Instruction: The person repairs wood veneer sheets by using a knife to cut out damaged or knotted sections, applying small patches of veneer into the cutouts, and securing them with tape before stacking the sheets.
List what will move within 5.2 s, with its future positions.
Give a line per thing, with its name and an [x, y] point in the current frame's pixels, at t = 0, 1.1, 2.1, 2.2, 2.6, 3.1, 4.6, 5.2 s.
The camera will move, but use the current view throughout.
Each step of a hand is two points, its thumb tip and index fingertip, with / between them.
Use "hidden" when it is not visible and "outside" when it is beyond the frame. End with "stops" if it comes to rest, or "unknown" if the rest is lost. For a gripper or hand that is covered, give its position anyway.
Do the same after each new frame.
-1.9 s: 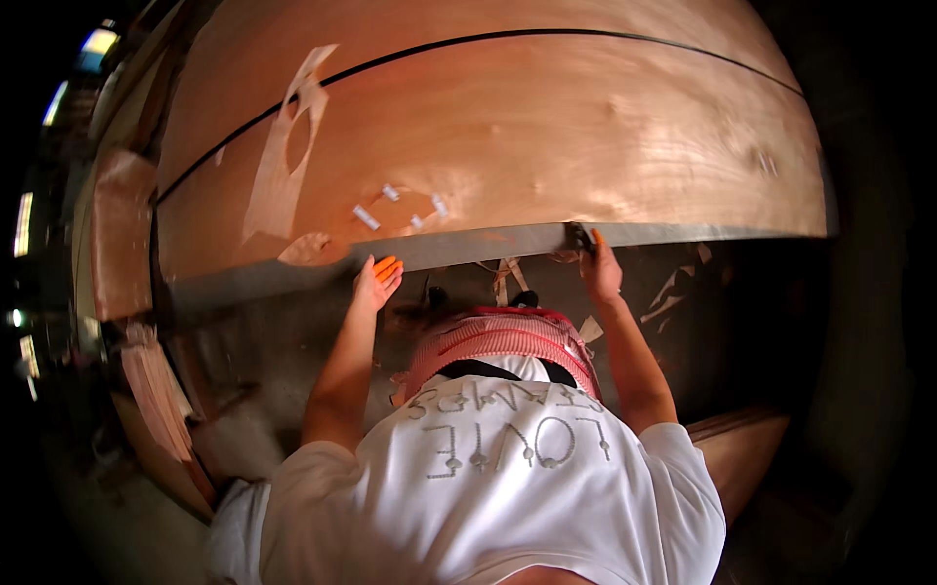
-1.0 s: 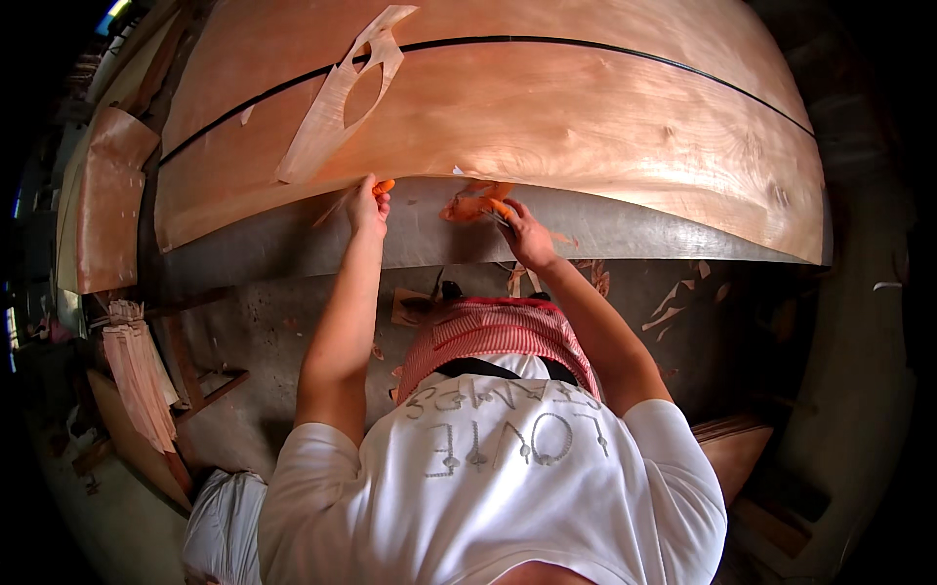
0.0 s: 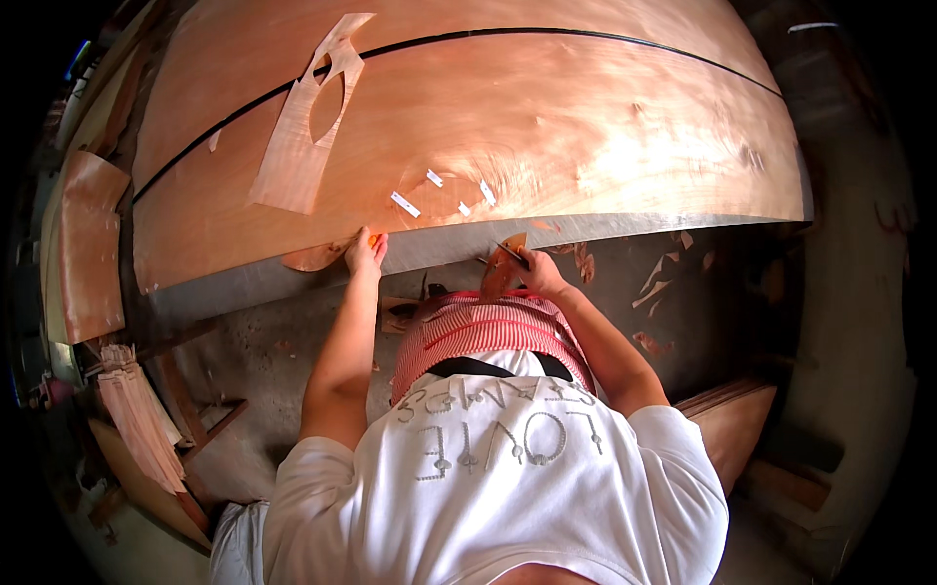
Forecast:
black utility knife: [514, 256] [593, 245] [640, 263] [650, 265] [630, 197] [480, 82] [513, 58] [553, 96]
large veneer sheet: [476, 95] [490, 100] [445, 85] [433, 94] [400, 86] [348, 61] [442, 28] [427, 40]
veneer strip with leaf-shaped holes: [310, 120] [310, 120] [310, 120] [310, 120] [316, 102] [312, 112] [277, 78] [282, 66]
knotted veneer scrap: [502, 268] [557, 249] hidden hidden hidden hidden hidden hidden
left hand: [365, 225]/[369, 229] [352, 226]/[357, 229] [401, 290]/[411, 294] [411, 299]/[420, 307] [310, 187]/[281, 182] [297, 184]/[286, 189] [289, 155]/[292, 154] [286, 163]/[289, 161]
right hand: [510, 264]/[516, 260] [581, 233]/[573, 232] [638, 241]/[636, 249] [646, 244]/[644, 252] [615, 190]/[611, 193] [472, 86]/[468, 80] [508, 52]/[495, 35] [543, 95]/[533, 88]

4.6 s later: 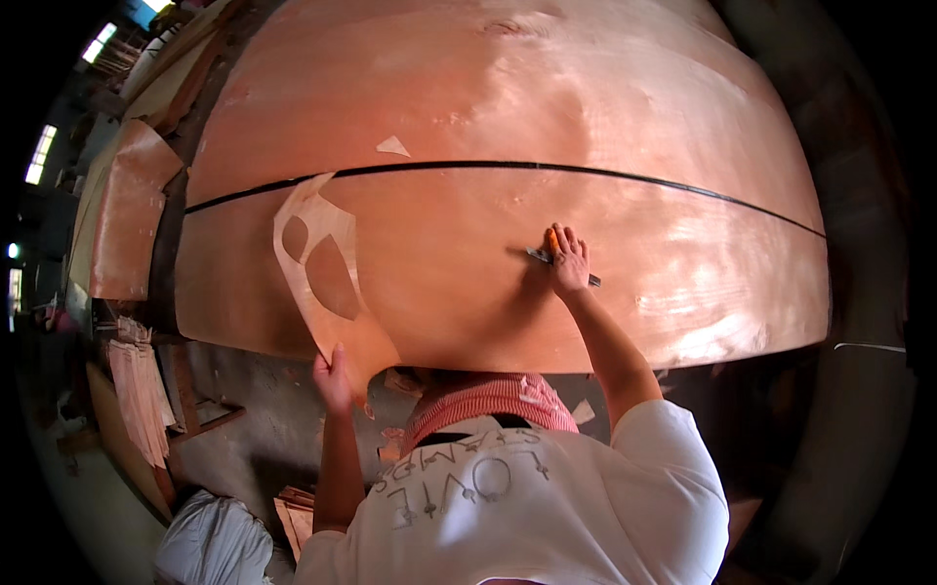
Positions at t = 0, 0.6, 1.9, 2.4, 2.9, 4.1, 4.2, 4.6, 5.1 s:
black utility knife: [561, 266] [580, 332] [497, 300] [564, 242] [526, 293] [620, 239] [626, 237] [608, 190] [633, 182]
large veneer sheet: [505, 197] [487, 222] [402, 165] [431, 195] [464, 221] [477, 228] stops
veneer strip with leaf-shaped holes: [329, 285] [335, 271] [370, 205] [406, 198] [474, 215] [470, 224] [470, 224] [466, 218] [469, 199]
left hand: [337, 348]/[339, 341] [334, 359]/[336, 353] [310, 273]/[307, 266] [331, 253]/[320, 260] [368, 237]/[366, 226] [412, 152]/[409, 138] [412, 167]/[408, 149] [399, 230]/[391, 195] [435, 171]/[431, 166]
right hand: [558, 258]/[553, 232] [571, 331]/[566, 316] [509, 298]/[501, 268] [549, 242]/[572, 217] [530, 305]/[532, 267] [619, 243]/[621, 224] [620, 236]/[622, 220] [591, 182]/[589, 184] [609, 185]/[616, 173]

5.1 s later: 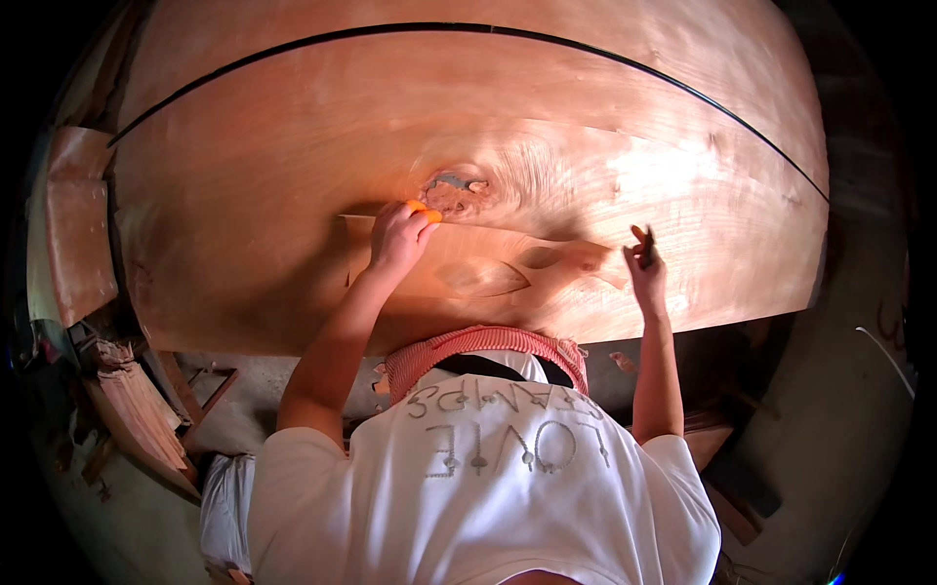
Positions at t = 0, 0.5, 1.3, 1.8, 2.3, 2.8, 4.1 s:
black utility knife: [647, 249] [577, 212] [564, 181] [467, 228] [449, 225] [546, 184] [496, 172]
veneer strip with leaf-shaped holes: [476, 263] [457, 243] [487, 219] [473, 212] [474, 218] [468, 216] [477, 229]
left hand: [435, 227]/[431, 222] [432, 206]/[426, 202] [429, 193]/[421, 171] [392, 197]/[371, 172] [400, 195]/[385, 172] [413, 197]/[384, 172] [434, 200]/[434, 174]
right hand: [622, 248]/[631, 228] [560, 219]/[569, 212] [558, 185]/[568, 182] [478, 246]/[472, 222] [448, 230]/[438, 204] [581, 180]/[534, 188] [519, 184]/[511, 177]

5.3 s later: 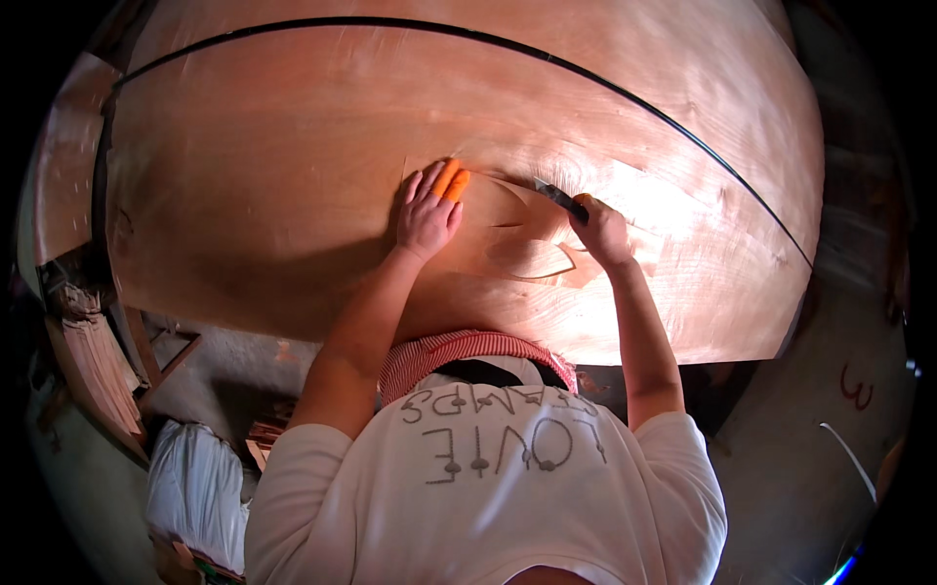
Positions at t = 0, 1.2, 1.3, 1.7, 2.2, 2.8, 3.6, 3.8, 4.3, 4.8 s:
black utility knife: [564, 202] [582, 359] [579, 361] [578, 355] [557, 353] [551, 342] [625, 325] [589, 278] [554, 206] [543, 198]
veneer strip with leaf-shaped holes: [501, 231] [662, 164] stops
white tape strip: hidden hidden hidden hidden [544, 359] [577, 343] [617, 322] [573, 275] [534, 238] [537, 247]
left hand: [460, 204]/[459, 172] [504, 258]/[510, 214] [500, 254]/[507, 211] [498, 252]/[508, 210] unknown
right hand: [573, 213]/[576, 206] [578, 365]/[572, 364] [574, 373]/[567, 372] [567, 376]/[563, 372] [554, 375]/[552, 366] [549, 363]/[549, 358] [614, 319]/[609, 319] [578, 281]/[570, 273] [535, 218]/[537, 219] [533, 212]/[540, 211]

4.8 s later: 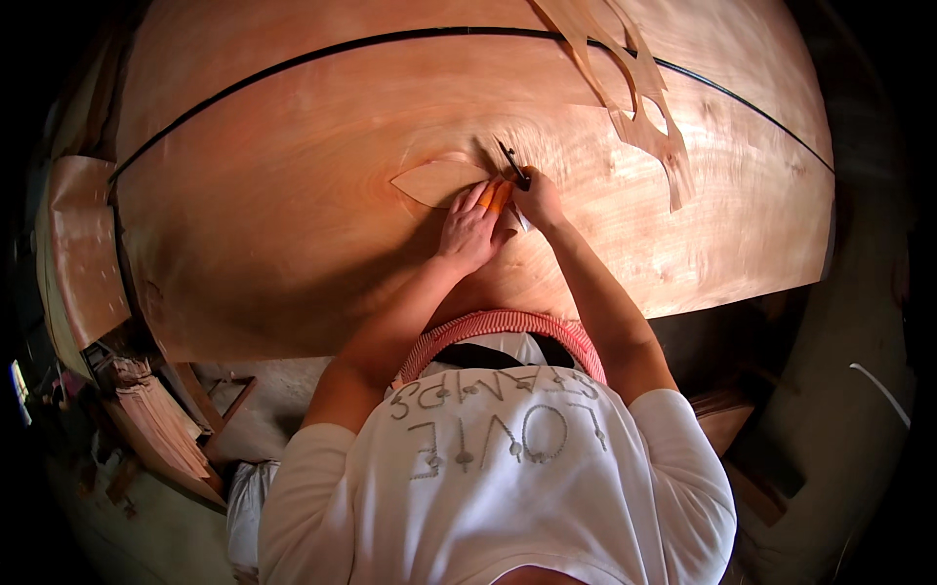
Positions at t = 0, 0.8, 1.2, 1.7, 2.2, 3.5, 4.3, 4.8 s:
black utility knife: [515, 167] [535, 183] [459, 168] [411, 166] [436, 149] [542, 202] [886, 417] [872, 385]
leaf-shaped veneer patch: [439, 181] [446, 184] [436, 188] [436, 192] [436, 187] [458, 207] stops
white tape strip: [520, 216] [508, 188] [430, 173] [398, 186] [436, 157] hidden [887, 393] [873, 365]
left hand: [511, 230]/[505, 188] [456, 223]/[440, 189] [444, 226]/[426, 195] [414, 225]/[396, 201] [429, 221]/[399, 184] [479, 251]/[477, 218] [480, 292]/[474, 279] [470, 294]/[472, 274]
right hand: [508, 184]/[517, 181] [519, 192]/[522, 198] [441, 179]/[440, 179] [409, 189]/[436, 197] [440, 159]/[447, 159] [526, 201]/[521, 217] unknown

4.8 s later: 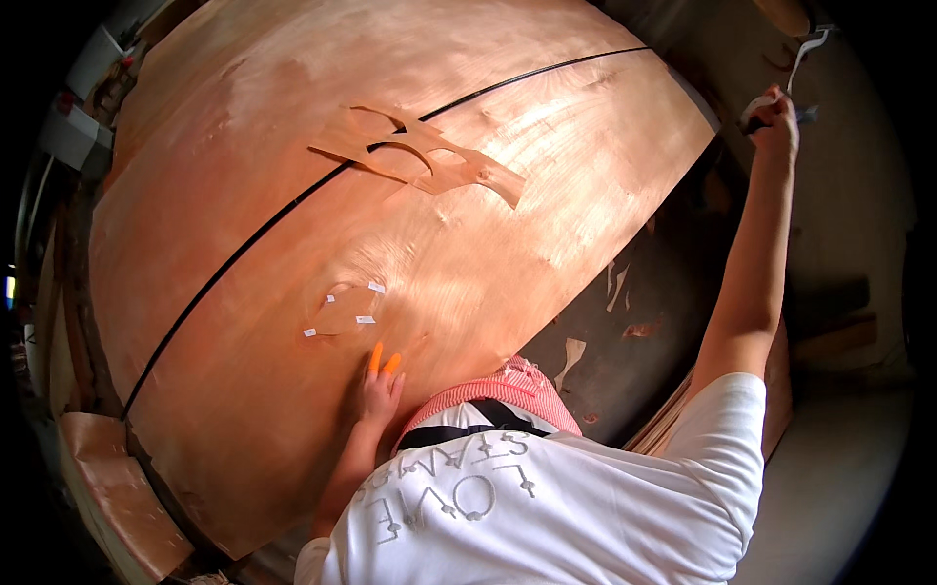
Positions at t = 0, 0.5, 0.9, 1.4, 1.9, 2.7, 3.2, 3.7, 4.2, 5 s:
black utility knife: [776, 118] [584, 242] [445, 348] [511, 411] [556, 452] [357, 432] [265, 455] [248, 485] [253, 463] [258, 484]
large veneer sheet: [417, 300] [351, 373] [321, 406] [307, 417] [322, 408] [237, 506] stops
rectangular veneer piece: hidden hidden hidden hidden hidden hidden outside outside outside [197, 568]
left hand: [399, 380]/[392, 365] [367, 417]/[341, 406] [328, 461]/[300, 471] [327, 474]/[303, 481] [328, 479]/[298, 484] [342, 567]/[325, 564] [304, 572]/[297, 571] outside outside outside
right hand: [769, 89]/[764, 84] [566, 233]/[561, 233] [437, 363]/[436, 358] [516, 442]/[515, 434] [545, 454]/[543, 450] [363, 431]/[340, 424] [269, 458]/[255, 448] [247, 488]/[238, 477] [260, 471]/[258, 462] [261, 489]/[256, 474]

